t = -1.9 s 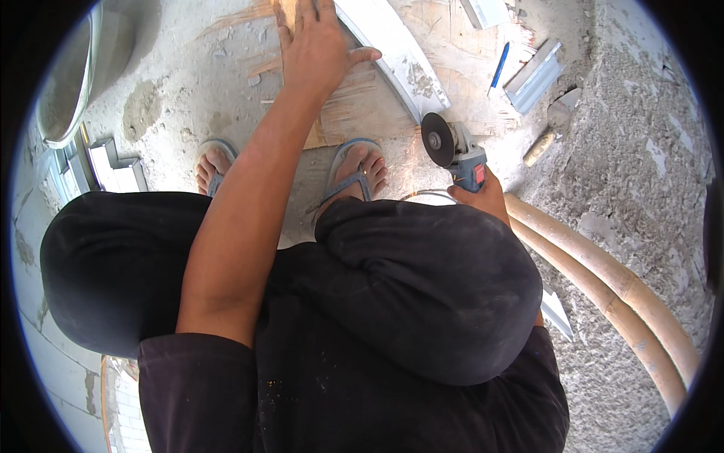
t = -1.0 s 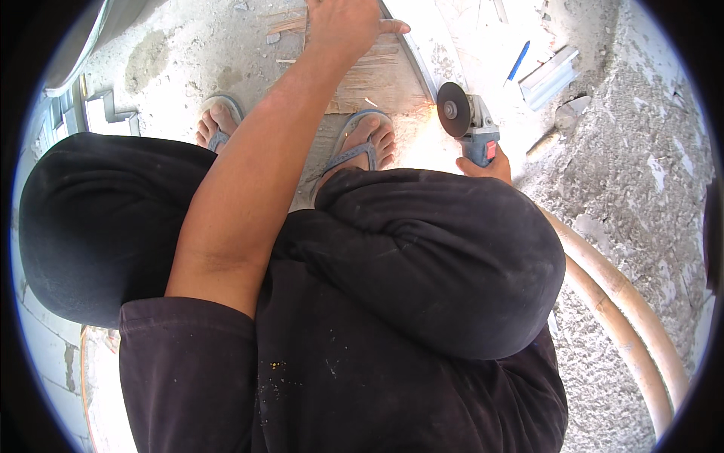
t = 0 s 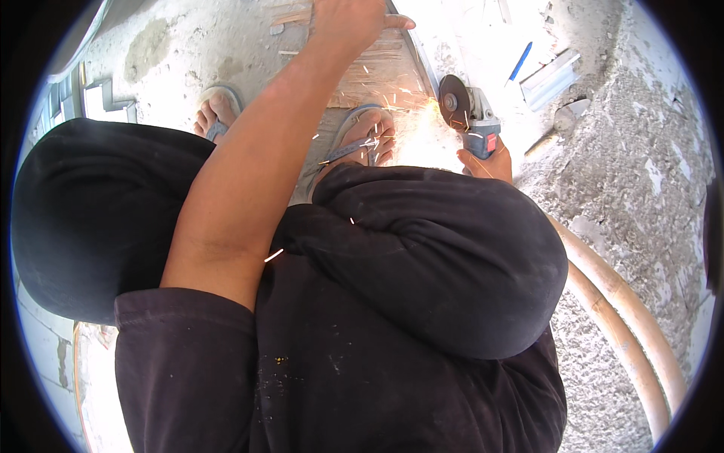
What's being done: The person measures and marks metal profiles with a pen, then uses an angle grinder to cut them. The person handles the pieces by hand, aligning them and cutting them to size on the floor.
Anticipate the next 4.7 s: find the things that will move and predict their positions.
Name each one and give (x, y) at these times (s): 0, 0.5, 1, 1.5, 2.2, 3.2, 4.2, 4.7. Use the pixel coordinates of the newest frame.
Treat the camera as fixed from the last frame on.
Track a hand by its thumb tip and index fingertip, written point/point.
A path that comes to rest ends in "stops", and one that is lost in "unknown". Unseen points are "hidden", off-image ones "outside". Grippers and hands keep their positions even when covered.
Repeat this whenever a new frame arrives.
angle grinder: (476, 122) (477, 118) (480, 112) (482, 104) (483, 100) (486, 90) (487, 76) (489, 70)
metal profile with angled end: (432, 48) (432, 47) (433, 42) (430, 38) (427, 33) (422, 26) (416, 14) (417, 11)
right hand: (462, 152)/(474, 136) (460, 145)/(470, 136) (463, 141)/(472, 134) (466, 130)/(474, 120) (467, 121)/(475, 112) (469, 104)/(478, 99) (473, 88)/(483, 83) (473, 80)/(481, 79)

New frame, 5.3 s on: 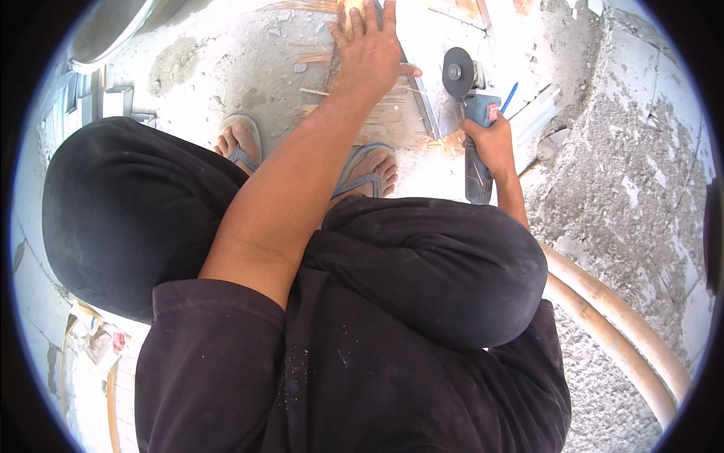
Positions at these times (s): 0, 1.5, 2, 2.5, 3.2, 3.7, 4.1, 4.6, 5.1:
angle grinder: (478, 112) (496, 228) (498, 190) (478, 146) (485, 143) (488, 142) (491, 137) (493, 133) (506, 168)
metal profile with angled end: hidden (364, 47) (410, 68) (403, 74) (396, 74) (394, 78) (394, 78) (393, 78) (397, 95)
right hand: (464, 123)/(471, 114) (481, 228)/(488, 220) (480, 198)/(488, 187) (461, 166)/(469, 154) (468, 165)/(476, 158) (471, 162)/(480, 155) (473, 155)/(481, 147) (475, 150)/(482, 145) (484, 183)/(492, 174)

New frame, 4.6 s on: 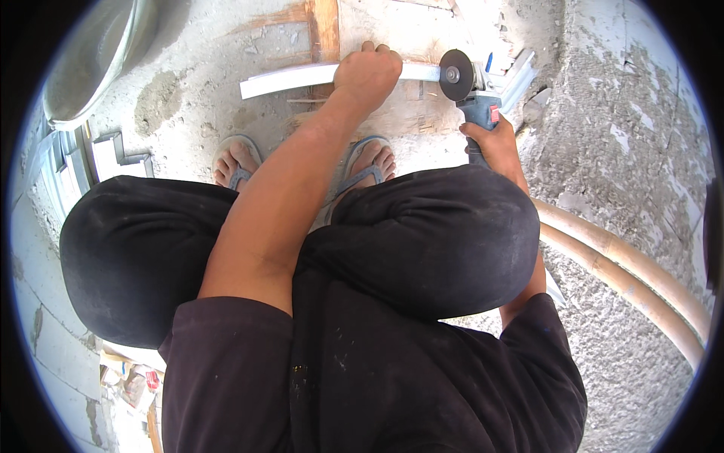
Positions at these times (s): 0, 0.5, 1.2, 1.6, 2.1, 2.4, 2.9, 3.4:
angle grinder: (478, 108) (497, 139) (454, 120) (464, 131) (484, 174) (493, 180) (510, 211) (460, 167)
metal profile with angled end: (373, 72) (380, 88) (375, 67) (375, 67) (369, 34) (427, 65) (387, 73) (378, 97)
left hand: (379, 72)/(379, 68) (375, 94)/(382, 70) (373, 79)/(382, 50) (374, 85)/(379, 48) (363, 68)/(351, 16) (389, 93)/(399, 41) (361, 96)/(384, 50) (364, 114)/(385, 75)
right hand: (465, 127)/(470, 120) (479, 157)/(485, 146) (443, 140)/(450, 127) (452, 145)/(454, 137) (506, 186)/(476, 168) (514, 194)/(485, 170) (516, 210)/(505, 199) (446, 185)/(468, 185)

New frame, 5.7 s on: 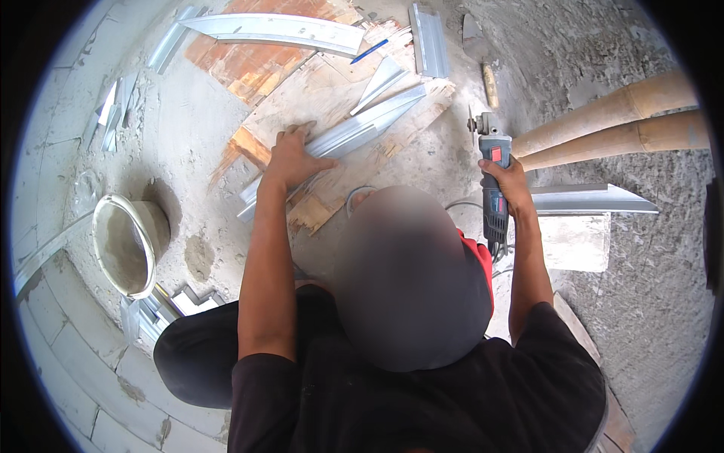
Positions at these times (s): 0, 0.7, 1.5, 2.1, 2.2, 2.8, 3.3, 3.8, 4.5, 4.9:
angle grinder: (494, 168) (505, 156) (472, 156) (468, 148) (464, 150) (467, 156) (471, 166) stops
metal profile with angled end: (334, 144) (330, 139) (167, 67) (130, 121) (130, 113) (190, 76) (419, 43) (554, 186) (585, 235) (587, 235)
left hand: (331, 164)/(313, 127) (319, 160)/(310, 135) (245, 86)/(194, 97) (189, 95)/(155, 130) (192, 81)/(155, 114) (252, 65)/(204, 83) (443, 132)/(373, 72) (481, 197)/(482, 131) (434, 122)/(412, 76) (431, 119)/(408, 70)
right hand: (485, 157)/(490, 157) (528, 149)/(497, 139) (465, 179)/(458, 177) (456, 167)/(474, 160) (453, 170)/(473, 163) (453, 177)/(482, 170) (391, 183)/(410, 143) (482, 191)/(484, 185) (565, 238)/(563, 241) (556, 237)/(567, 247)

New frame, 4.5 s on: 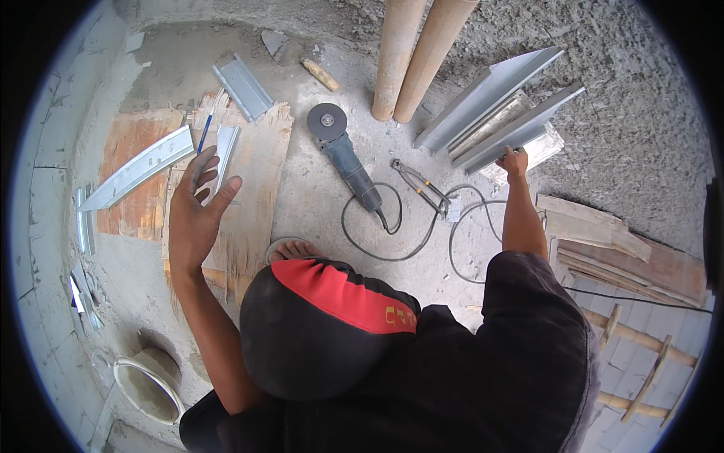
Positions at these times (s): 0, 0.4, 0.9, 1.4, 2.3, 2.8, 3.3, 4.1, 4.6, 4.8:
metal profile with angled end: (138, 168) (138, 168) (143, 168) (132, 172) (134, 223) (108, 180) (103, 196) (140, 120) (544, 139) (541, 143)
left hand: (239, 177)/(212, 149) (226, 183)/(199, 155) (293, 367)/(251, 289) (178, 223)/(177, 209) (148, 226)/(143, 223) (168, 203)/(129, 214) (161, 197)/(126, 211) (208, 155)/(161, 159) (344, 163)/(306, 102) (287, 150)/(259, 110)
right hand: (504, 143)/(505, 147) (488, 151)/(507, 151) (185, 171)/(180, 151) (170, 169)/(151, 140) (186, 233)/(182, 228) (265, 208)/(263, 204) (248, 192)/(246, 187) (232, 216)/(226, 167) (507, 164)/(511, 155) (522, 164)/(527, 157)

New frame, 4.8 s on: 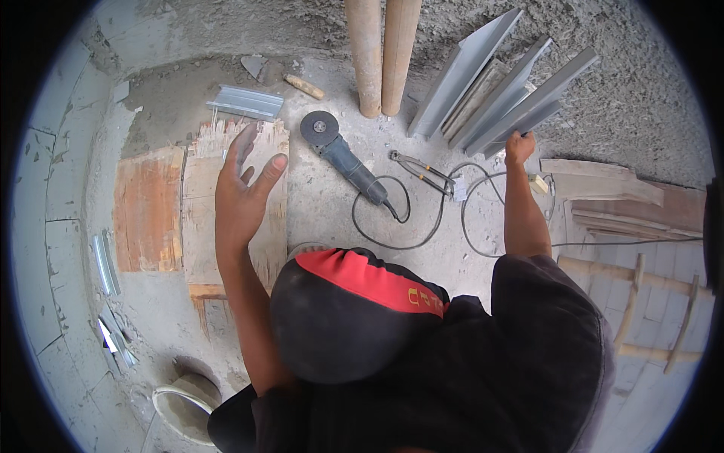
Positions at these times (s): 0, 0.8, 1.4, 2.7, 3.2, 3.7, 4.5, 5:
metal profile with angled end: (529, 108) (512, 101) (510, 110) (544, 49) (248, 35) (204, 75) (115, 157) (45, 250)
square-ended metal channel: hidden hidden hidden hidden outside outside outside (69, 349)
left hand: (286, 159)/(254, 130) (259, 171)/(234, 158) (194, 192)/(177, 187) unknown
right hand: (516, 133)/(520, 126) (497, 136)/(505, 131) (467, 147)/(481, 138) (504, 77)/(541, 73) (245, 86)/(262, 19) (222, 141)/(225, 62) (127, 182)/(101, 131) (94, 303)/(57, 252)

